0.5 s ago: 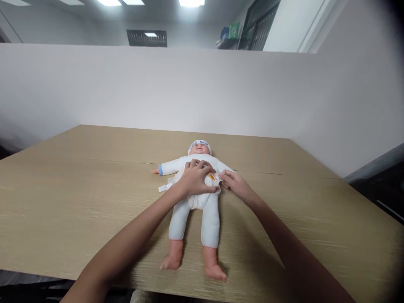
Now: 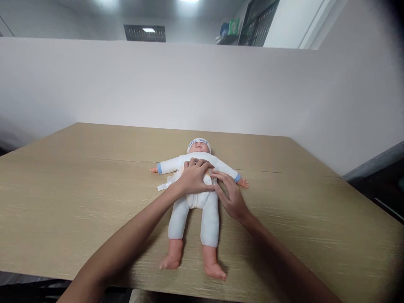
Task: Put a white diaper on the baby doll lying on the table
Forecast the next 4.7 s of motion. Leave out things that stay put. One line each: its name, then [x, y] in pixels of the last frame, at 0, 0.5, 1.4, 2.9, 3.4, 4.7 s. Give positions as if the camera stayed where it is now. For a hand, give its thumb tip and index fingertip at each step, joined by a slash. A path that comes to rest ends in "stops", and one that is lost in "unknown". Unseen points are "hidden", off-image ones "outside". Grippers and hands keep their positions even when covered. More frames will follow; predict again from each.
left hand: [217, 188]/[214, 169] [174, 177]/[174, 171] [182, 166]/[176, 176] [194, 206]/[185, 204] [191, 205]/[190, 203] [190, 195]/[190, 195]
right hand: [216, 184]/[210, 176] [213, 185]/[209, 172] [183, 176]/[183, 162] [202, 208]/[207, 210] [201, 212]/[200, 208] [208, 202]/[208, 205]

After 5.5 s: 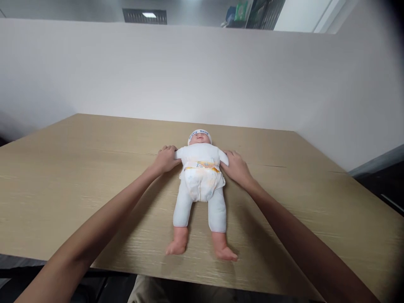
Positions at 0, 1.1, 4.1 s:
baby doll in white clothes: [201, 173] outside outside
white diaper with orange print: [201, 181] outside outside
left hand: [181, 159]/[178, 153] outside outside
right hand: [222, 161]/[221, 154] outside/[192, 289] outside

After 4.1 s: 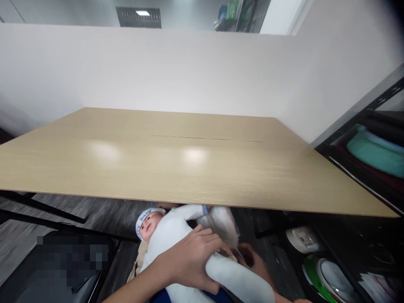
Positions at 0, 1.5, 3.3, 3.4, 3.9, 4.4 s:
baby doll in white clothes: [186, 257] [181, 259] [175, 263] [186, 254] [201, 203] [205, 203]
white diaper with orange print: [224, 231] [215, 235] hidden hidden hidden hidden
left hand: [219, 294]/[230, 256] [225, 276]/[219, 269] [149, 283]/[154, 274] [147, 253]/[143, 239] [173, 180]/[166, 175] [172, 186]/[166, 178]

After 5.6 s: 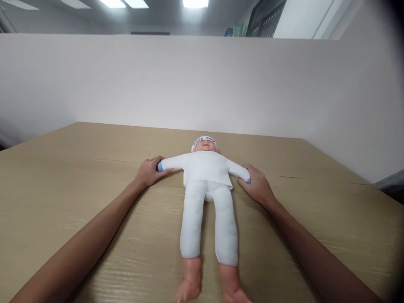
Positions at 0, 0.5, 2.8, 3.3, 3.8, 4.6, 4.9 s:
baby doll in white clothes: [207, 183] [205, 164] [205, 173] [205, 173] [205, 173] [205, 173] [206, 169]
left hand: [173, 169]/[165, 163] [171, 162]/[166, 153] unknown
right hand: [240, 178]/[240, 171] [237, 167]/[238, 158] unknown

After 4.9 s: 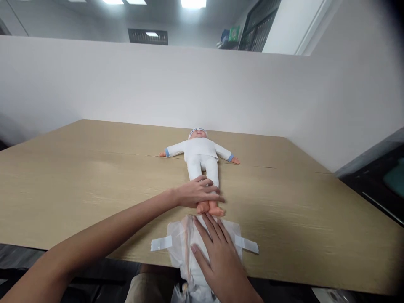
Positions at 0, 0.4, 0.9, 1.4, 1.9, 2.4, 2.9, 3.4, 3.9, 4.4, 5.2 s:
baby doll in white clothes: [201, 157] [201, 149] [198, 139] [194, 143] [198, 151] stops
white diaper with orange print: [199, 257] [198, 236] [197, 197] [197, 192] [197, 185] [197, 185] [197, 185] [197, 185] [197, 184] [198, 169] [197, 162]
left hand: [207, 202]/[220, 201] [220, 179]/[228, 172] [214, 143]/[217, 134] [214, 152]/[216, 143] [213, 177]/[216, 164] [175, 194]/[186, 182] [168, 196]/[186, 189] [165, 192]/[185, 190] [181, 197]/[186, 191] [186, 170]/[186, 170] [191, 151]/[190, 157]
right hand: [195, 243]/[192, 218] [194, 229]/[191, 204] [187, 172]/[188, 162] unknown

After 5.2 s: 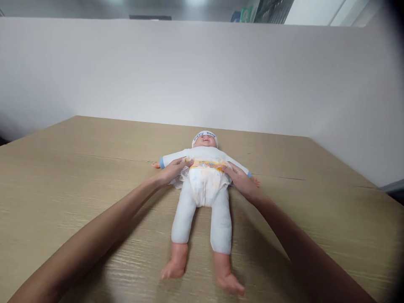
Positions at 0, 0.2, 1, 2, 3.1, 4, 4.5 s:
white diaper with orange print: [205, 181] [205, 191] [207, 199] [208, 199] [210, 201] [205, 197] [194, 196]
left hand: [196, 161]/[194, 167] [193, 165]/[191, 173] [225, 183]/[225, 176] [223, 188]/[221, 172] [227, 192]/[222, 172] [177, 184]/[180, 173] [169, 182]/[162, 188]

